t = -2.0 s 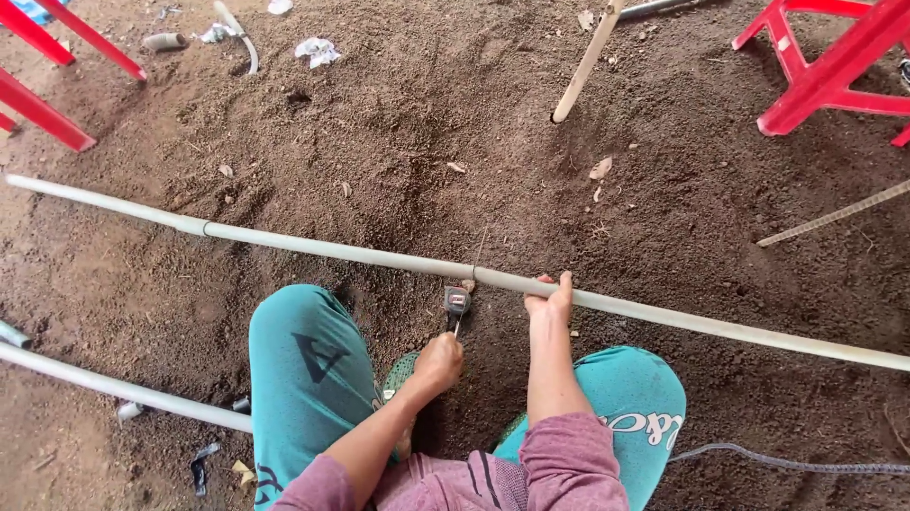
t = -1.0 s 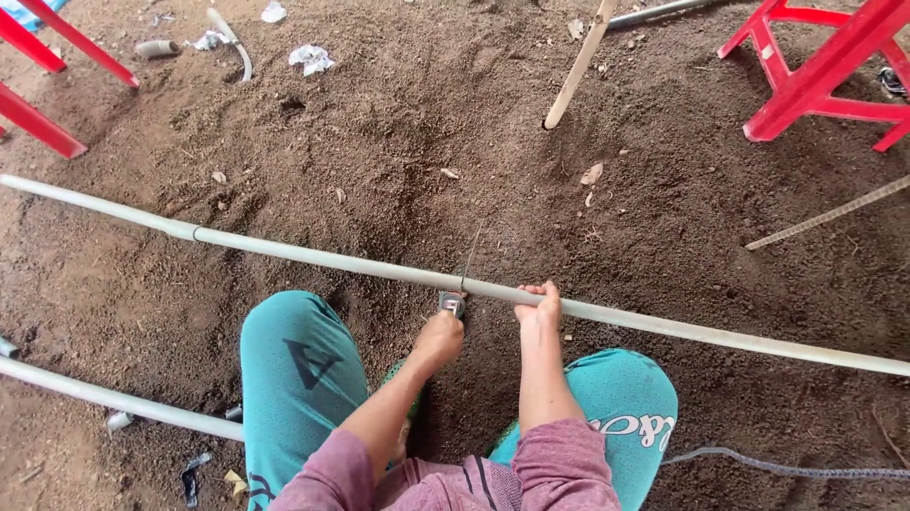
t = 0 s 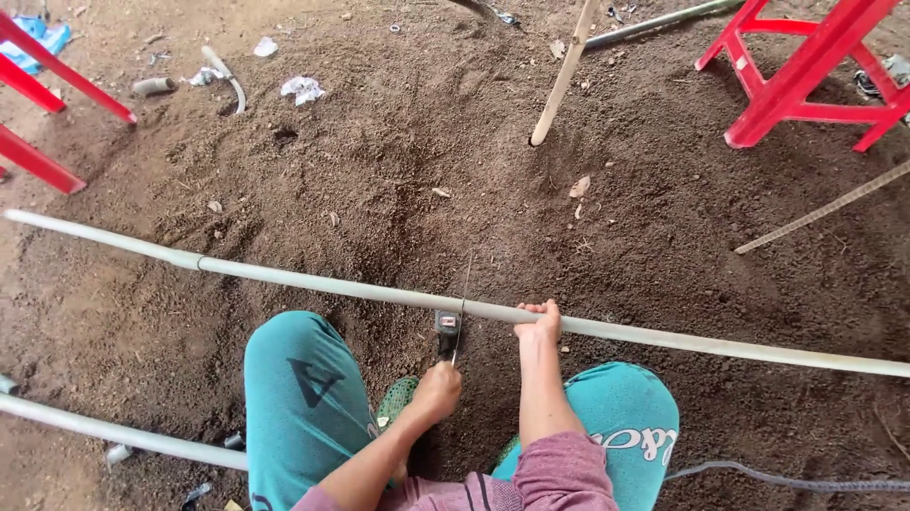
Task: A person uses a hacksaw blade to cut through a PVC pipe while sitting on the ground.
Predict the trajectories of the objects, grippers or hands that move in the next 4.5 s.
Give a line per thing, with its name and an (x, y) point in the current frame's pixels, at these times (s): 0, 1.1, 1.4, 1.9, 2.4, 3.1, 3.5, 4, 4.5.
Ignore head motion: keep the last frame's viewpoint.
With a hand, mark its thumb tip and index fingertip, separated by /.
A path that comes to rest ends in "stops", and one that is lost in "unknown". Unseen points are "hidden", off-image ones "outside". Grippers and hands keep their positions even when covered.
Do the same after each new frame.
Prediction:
hacksaw blade: (464, 302) (467, 298) (459, 272) (461, 279) (464, 303) (461, 278) (457, 289) (460, 286) (465, 296)
left hand: (457, 385)/(453, 393) (461, 360)/(461, 371) (453, 334)/(448, 342) (455, 348)/(450, 351) (463, 370)/(463, 383) (452, 339)/(448, 350) (448, 351)/(444, 361) (455, 360)/(450, 363) (456, 362)/(458, 379)

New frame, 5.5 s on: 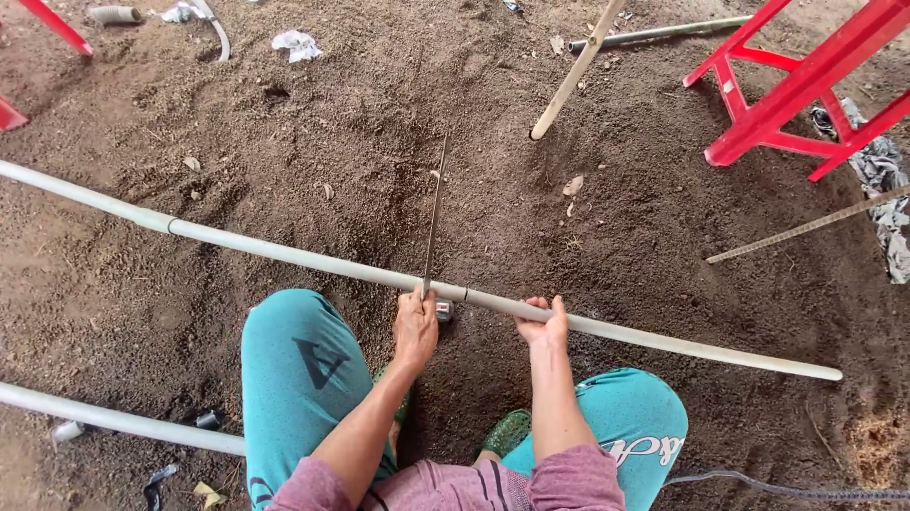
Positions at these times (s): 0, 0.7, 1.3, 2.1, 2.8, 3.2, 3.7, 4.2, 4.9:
long grey PVC pipe with a joint: (455, 292) (459, 289) (463, 289) (463, 276) (446, 289) (447, 278) (462, 272) (463, 269) (445, 267)
hacksaw blade: (434, 224) (400, 216) (401, 214) (476, 275) (464, 277) (468, 269) (481, 280) (485, 262) (469, 258)
left hand: (430, 292)/(436, 297) (433, 278)/(449, 272) (434, 278)/(452, 271) (461, 343)/(463, 350) (456, 329)/(460, 337) (465, 329)/(467, 341) (470, 348)/(470, 358) (471, 332)/(468, 340) (466, 317)/(466, 335)
right hand: (563, 295)/(550, 301) (542, 296)/(527, 308) (528, 316)/(525, 285) (535, 314)/(539, 295) (522, 321)/(515, 308) (509, 302)/(509, 291) (516, 297)/(514, 287) (514, 293)/(515, 286) (495, 290)/(497, 281)

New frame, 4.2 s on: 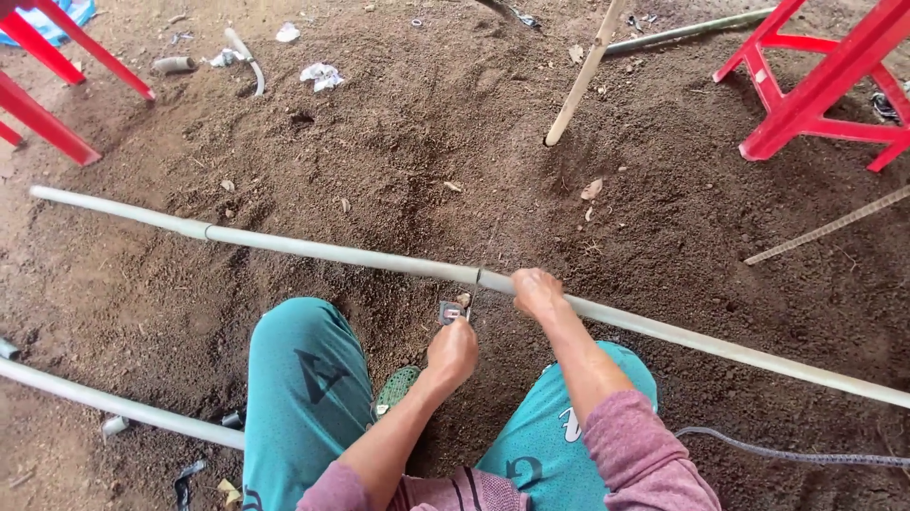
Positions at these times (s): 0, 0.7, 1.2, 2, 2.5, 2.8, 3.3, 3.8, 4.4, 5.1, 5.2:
hacksaw blade: (482, 265) (465, 262) (467, 277) (471, 260) (479, 269) (478, 255) (482, 258) (473, 275) (442, 200) (417, 195) (416, 194)
left hand: (468, 334)/(467, 343) (462, 319)/(464, 337) (460, 334)/(460, 352) (468, 322)/(465, 338) (474, 338)/(470, 351) (477, 322)/(475, 336) (470, 321)/(474, 339) (456, 335)/(466, 353) (442, 286)/(458, 299) (433, 265)/(449, 260) (432, 264)/(448, 260)
right hand: (519, 298)/(521, 292) (500, 295)/(503, 287) (506, 296)/(508, 290) (507, 294)/(510, 289) (518, 285)/(520, 282) (515, 288)/(516, 285) (519, 286)/(522, 282) (518, 285)/(520, 278) (528, 292)/(527, 274) (524, 304)/(530, 292) (524, 303)/(528, 293)

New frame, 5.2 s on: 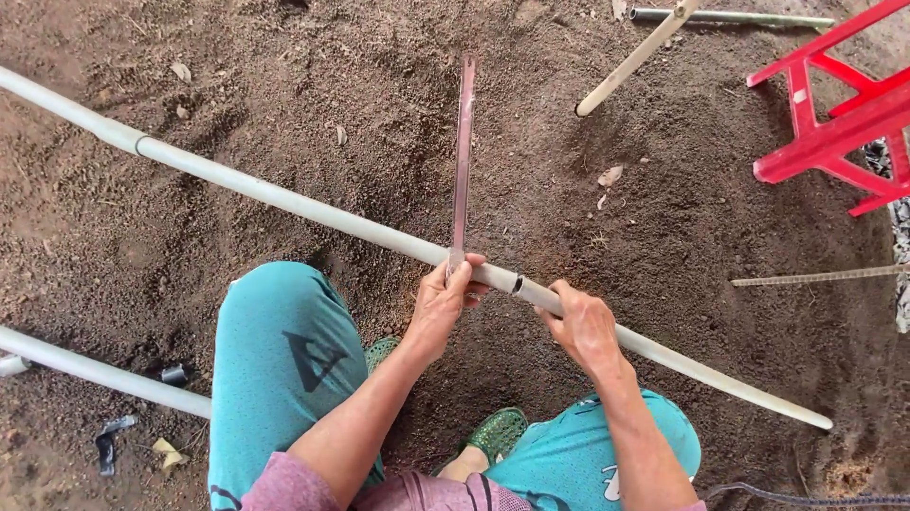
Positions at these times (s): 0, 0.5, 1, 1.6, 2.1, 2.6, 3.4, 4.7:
long grey PVC pipe with a joint: (502, 280) (506, 282) (525, 294) (523, 298) (521, 288) (507, 296) (508, 293) (549, 330)
hacksaw blade: (462, 170) (469, 183) (485, 203) (559, 289) (561, 299) (589, 295) (638, 290) (661, 357)
left hand: (467, 263)/(485, 259) (475, 273)/(494, 266) (499, 288)/(514, 272) (503, 284)/(515, 285) (502, 295)/(504, 261) (492, 299)/(492, 272) (475, 293)/(472, 283) (515, 334)/(520, 322)
right hand: (546, 313)/(552, 302) (551, 295)/(559, 275) (494, 311)/(482, 297) (568, 350)/(556, 326) (567, 347)/(550, 332) (575, 314)/(567, 309) (575, 323)/(579, 319) (615, 375)/(614, 367)

